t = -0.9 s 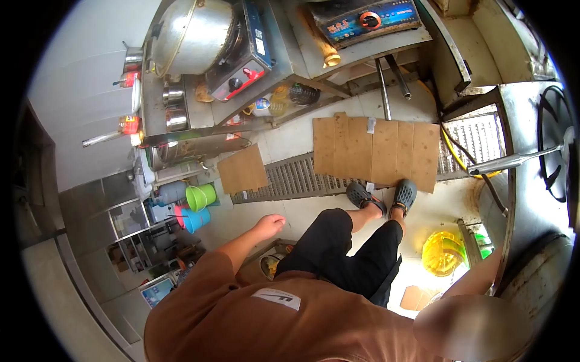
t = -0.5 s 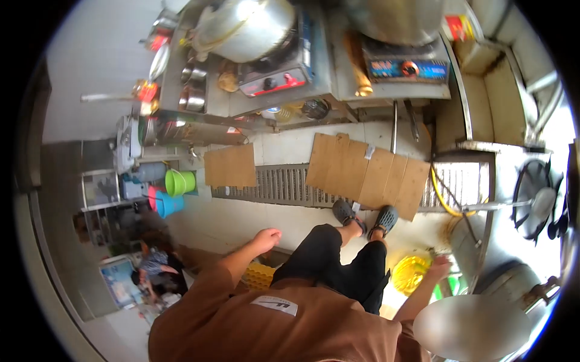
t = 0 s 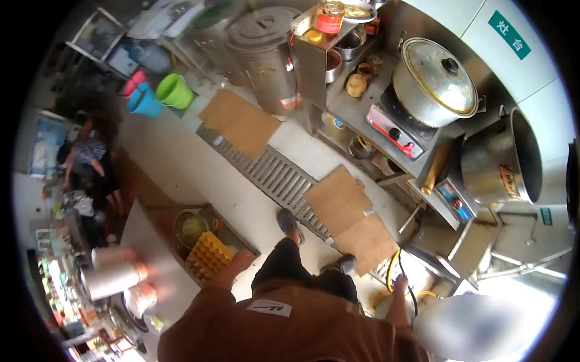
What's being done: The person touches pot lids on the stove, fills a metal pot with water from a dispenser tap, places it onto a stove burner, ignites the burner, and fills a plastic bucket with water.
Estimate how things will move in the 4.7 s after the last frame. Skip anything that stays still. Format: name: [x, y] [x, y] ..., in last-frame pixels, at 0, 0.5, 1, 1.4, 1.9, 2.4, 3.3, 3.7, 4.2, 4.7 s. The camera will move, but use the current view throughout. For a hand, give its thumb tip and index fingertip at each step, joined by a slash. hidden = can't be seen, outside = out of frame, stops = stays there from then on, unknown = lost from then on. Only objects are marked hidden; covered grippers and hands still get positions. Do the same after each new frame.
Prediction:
metal pot lid with black knob: [440, 74] [440, 74] [439, 69] [447, 67] [456, 64] [438, 72] [425, 60] [425, 60] hidden hidden
left hand: [253, 254]/[251, 252] [216, 234]/[217, 236] [230, 233]/[232, 236] [245, 230]/[247, 231] [246, 223]/[249, 224] [244, 228]/[245, 231] [183, 201]/[187, 205] [167, 189]/[170, 192] [139, 151]/[140, 155] [163, 102]/[164, 104]
right hand: [401, 272]/[396, 276] [407, 146]/[413, 145] [447, 60]/[457, 62] [458, 55]/[463, 58] [465, 52]/[470, 57] [448, 62]/[455, 62] [316, 162]/[319, 164] [257, 129]/[259, 131] [181, 79]/[184, 80] [171, 112]/[171, 115]

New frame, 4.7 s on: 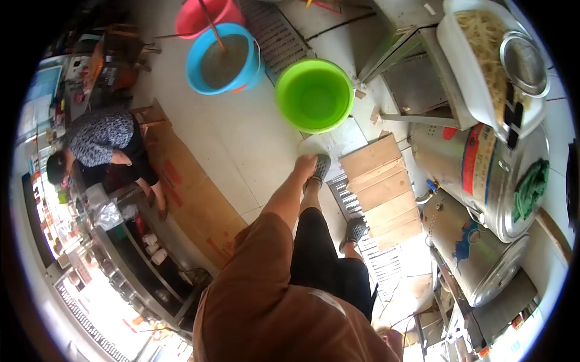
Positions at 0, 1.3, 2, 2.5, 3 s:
green plastic bucket: [314, 95] [388, 212] [400, 207] [410, 201] [410, 201]
blue tap handle: [431, 186] [431, 186] [427, 201] stops
left hand: [315, 160]/[315, 162] [413, 209]/[414, 193] [434, 208]/[432, 207] [376, 209]/[375, 201] [288, 252]/[281, 250]
right hand: [390, 330]/[388, 331] [393, 245]/[388, 244] [399, 239]/[396, 237] [401, 234]/[398, 229] [348, 282]/[347, 281]

